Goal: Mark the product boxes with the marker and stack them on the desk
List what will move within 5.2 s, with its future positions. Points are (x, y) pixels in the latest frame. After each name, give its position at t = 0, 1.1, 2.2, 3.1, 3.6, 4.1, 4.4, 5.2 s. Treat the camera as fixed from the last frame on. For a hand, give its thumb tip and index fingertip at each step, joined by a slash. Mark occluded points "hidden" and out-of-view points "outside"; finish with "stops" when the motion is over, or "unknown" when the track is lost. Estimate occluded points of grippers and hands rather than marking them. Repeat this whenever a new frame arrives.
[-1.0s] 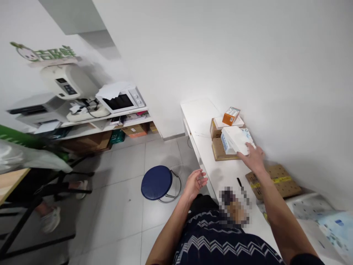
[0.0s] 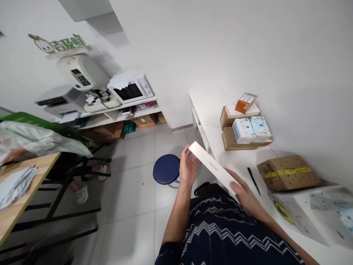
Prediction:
white power bank box: (213, 166) (219, 167) (215, 156) (218, 154) (216, 159) (219, 162) (221, 165) (220, 161)
left hand: (184, 150)/(190, 145) (191, 157)/(191, 148) (197, 159)/(189, 149) (196, 161)/(189, 152) (192, 157)/(187, 159) (194, 162)/(188, 160) (189, 158)/(188, 162) (202, 161)/(190, 163)
right hand: (229, 180)/(221, 170) (230, 187)/(241, 158) (232, 165)/(239, 150) (235, 165)/(241, 149) (240, 164)/(241, 159) (242, 167)/(247, 161) (243, 178)/(253, 167) (240, 166)/(247, 161)

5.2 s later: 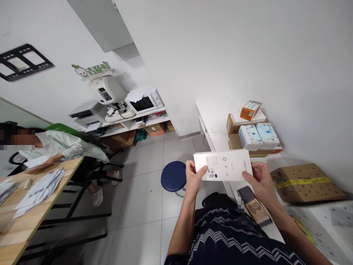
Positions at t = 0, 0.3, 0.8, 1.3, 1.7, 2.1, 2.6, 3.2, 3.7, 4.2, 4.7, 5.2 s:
white power bank box: (223, 166) (223, 166) (224, 161) (220, 159) (222, 161) (230, 167) (229, 167) (232, 168) (218, 158) (215, 159) (209, 159) (212, 160)
black marker pen: hidden hidden (263, 182) (275, 174) (285, 180) (244, 184) (243, 184) (248, 183) (259, 182) (260, 190) stops
smartphone with picture case: (254, 206) (254, 206) (254, 206) (254, 206) (254, 206) (254, 206) (254, 206) (254, 206) (254, 206) (247, 201) (247, 199) (226, 205)
left hand: (206, 166)/(194, 168) (207, 168)/(196, 162) (211, 172)/(204, 163) (208, 171)/(203, 162) (210, 174)/(206, 164) (217, 179)/(213, 166) (217, 179)/(213, 167) (218, 180)/(215, 168) (209, 172)/(204, 162) (209, 172)/(203, 162) (205, 171)/(200, 161) (206, 171)/(202, 162)
right hand: (243, 171)/(251, 167) (244, 173)/(251, 169) (259, 179)/(262, 182) (259, 174)/(264, 177) (254, 173)/(252, 172) (224, 174)/(221, 176) (223, 175)/(221, 178) (225, 175)/(223, 179) (259, 188)/(258, 189) (249, 202)/(253, 197) (249, 199)/(250, 194) (246, 179)/(224, 186)

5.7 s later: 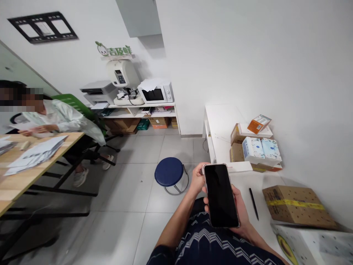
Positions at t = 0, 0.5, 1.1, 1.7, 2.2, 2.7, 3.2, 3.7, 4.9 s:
white power bank box: (232, 168) (234, 169) (214, 157) (223, 163) (253, 182) (311, 203) (312, 207) stops
smartphone with picture case: (221, 195) (229, 194) (236, 193) (243, 206) (245, 212) (246, 218) stops
blue and white tissue pack: (253, 149) (253, 149) (253, 149) (253, 149) (253, 149) (253, 149) (253, 147) (236, 159) (227, 179)
left hand: (209, 173)/(211, 167) (212, 174)/(212, 168) (203, 169)/(200, 160) (215, 167)/(209, 160) (240, 184)/(231, 178) (228, 173)/(221, 169) (225, 173)/(218, 170) (214, 166)/(209, 162) (224, 189)/(224, 181)
right hand: (227, 183)/(210, 185) (228, 182)/(210, 185) (239, 187)/(229, 183) (236, 211)/(240, 205) (235, 193)/(234, 191) (279, 200)/(277, 202) (246, 152)/(254, 148) (247, 161)/(244, 160) (241, 183)/(228, 170)

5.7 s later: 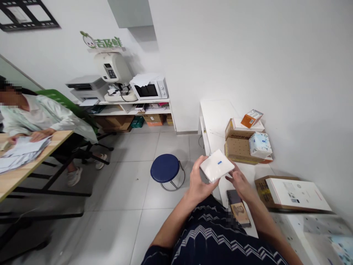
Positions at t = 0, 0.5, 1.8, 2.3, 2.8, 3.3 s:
black marker pen: (248, 191) (248, 191) (248, 191) (248, 191) (246, 190) (294, 175)
blue and white tissue pack: (217, 168) (212, 166) (220, 167) (213, 168) (211, 160) (215, 165)
left hand: (218, 177)/(202, 157) (209, 169)/(201, 156) (206, 173)/(203, 151) (217, 180)/(209, 162) (216, 174)/(206, 157) (218, 180)/(210, 165)
right hand: (230, 171)/(224, 159) (223, 174)/(220, 161) (221, 177)/(224, 160) (233, 168)/(234, 160) (243, 193)/(245, 192) (260, 168)/(261, 168)

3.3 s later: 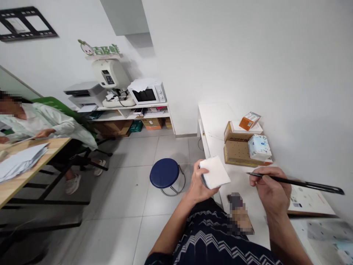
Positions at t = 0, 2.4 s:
black marker pen: (295, 183) (250, 193)
right hand: (260, 175)/(260, 175) (248, 202)/(252, 199)

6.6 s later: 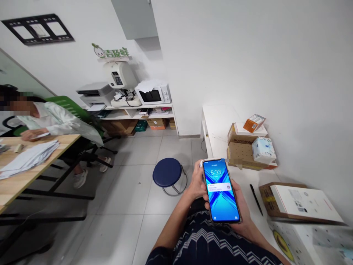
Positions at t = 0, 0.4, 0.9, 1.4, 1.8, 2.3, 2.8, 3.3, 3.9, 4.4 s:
smartphone with picture case: (221, 191) (241, 195) (241, 208) (247, 217) stops
blue and white tissue pack: (201, 164) (201, 163) (207, 165) (220, 182) (220, 185) (337, 201) (330, 212) stops
blue and white tissue pack: (264, 150) (264, 150) (264, 150) (264, 150) (264, 150) (264, 150) (264, 150) (262, 148) (216, 166) (211, 170)
left hand: (218, 189)/(210, 165) (205, 173)/(199, 162) (210, 174)/(205, 162) (218, 190)/(224, 171) (224, 199)/(240, 184) (228, 184)/(234, 171) (220, 178)/(225, 165) (209, 175)/(214, 164) (205, 162)/(193, 152) (210, 177)/(192, 156)
right hand: (226, 178)/(209, 184) (238, 189)/(240, 184) (239, 213)/(242, 206) (220, 189)/(227, 173) (226, 193)/(233, 175) (310, 202)/(349, 212) (293, 180)/(308, 176) (257, 150)/(267, 147) (225, 170)/(223, 162) (219, 174)/(221, 161)

